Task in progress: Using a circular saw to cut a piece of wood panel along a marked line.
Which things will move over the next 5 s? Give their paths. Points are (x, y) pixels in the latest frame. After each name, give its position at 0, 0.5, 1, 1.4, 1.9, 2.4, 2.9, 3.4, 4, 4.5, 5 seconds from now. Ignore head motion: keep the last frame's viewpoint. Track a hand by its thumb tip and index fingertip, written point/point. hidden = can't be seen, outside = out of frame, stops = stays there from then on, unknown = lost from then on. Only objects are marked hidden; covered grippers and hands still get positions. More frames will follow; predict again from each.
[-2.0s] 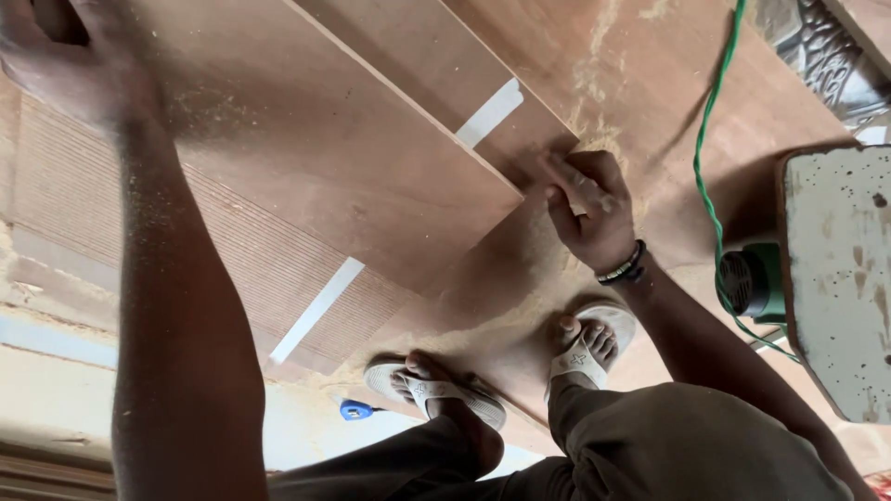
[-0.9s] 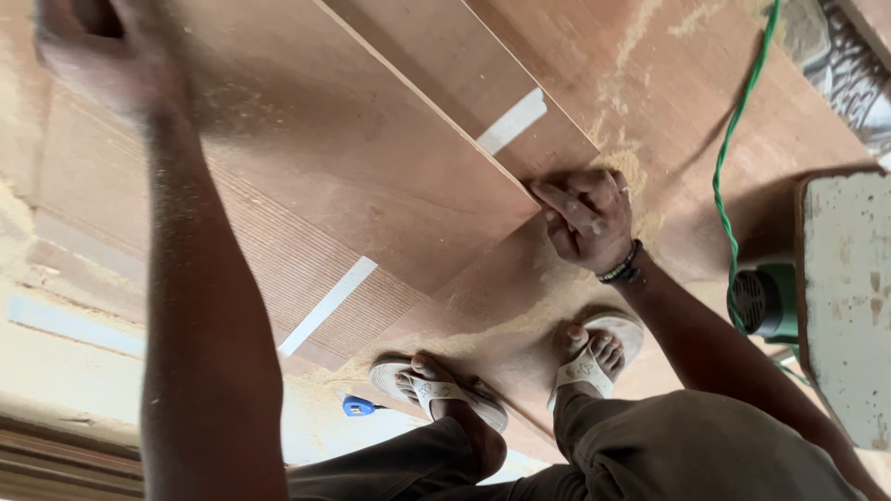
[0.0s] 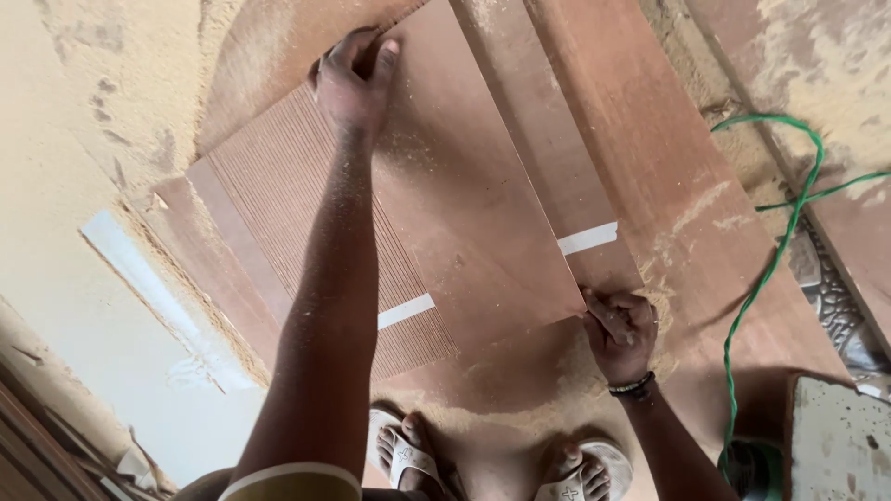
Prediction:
smooth rectangular plywood guide board: (464, 178) (453, 179) (452, 178) (453, 178) (454, 180) (463, 197) (443, 187) stops
green circular saw with wooden base: (814, 452) (814, 452) (814, 452) (814, 452) (814, 452) (814, 452) (814, 452) (814, 452) outside (731, 425) (709, 397)
left hand: (394, 43)/(377, 37) (398, 44)/(374, 31) (400, 46)/(375, 33) (402, 47)/(379, 34) (367, 37)/(359, 45) unknown
right hand: (579, 311)/(585, 293) (582, 315)/(587, 299) (582, 312)/(586, 297) (578, 316)/(585, 299) (579, 308)/(590, 294) (584, 308)/(600, 294) (660, 439)/(668, 436) outside outside outside/(723, 497) outside/(702, 459)

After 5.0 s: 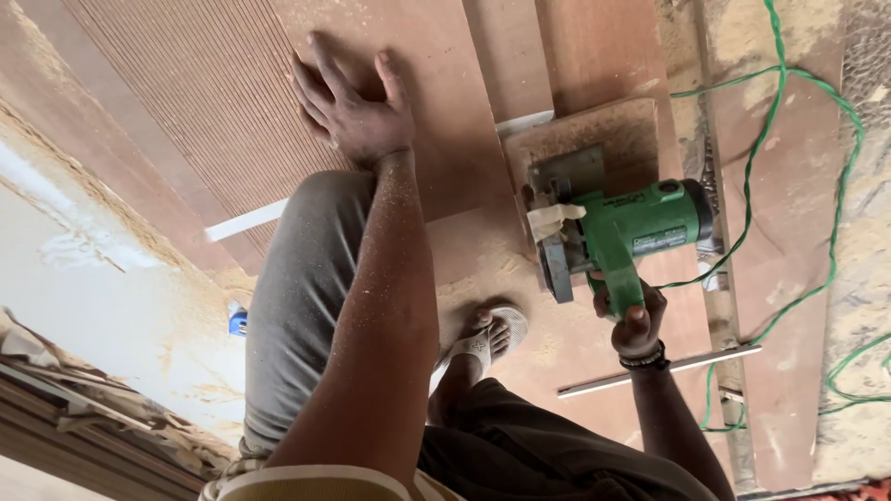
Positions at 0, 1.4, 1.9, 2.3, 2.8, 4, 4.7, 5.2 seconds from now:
green circular saw with wooden base: (613, 223) (660, 229) (630, 188) (618, 146) outside outside (823, 49) (798, 84)
left hand: (382, 53)/(309, 36) (470, 153)/(411, 13) (461, 159)/(402, 16) (413, 116)/(407, 32) (425, 136)/(397, 37) (429, 135)/(395, 25) (441, 163)/(388, 7) outside
right hand: (643, 305)/(598, 272) (673, 292)/(627, 277) (646, 268)/(607, 259) (636, 222)/(598, 219) (606, 74)/(565, 88) outside (766, 144)/(750, 128) (527, 195)/(516, 199)

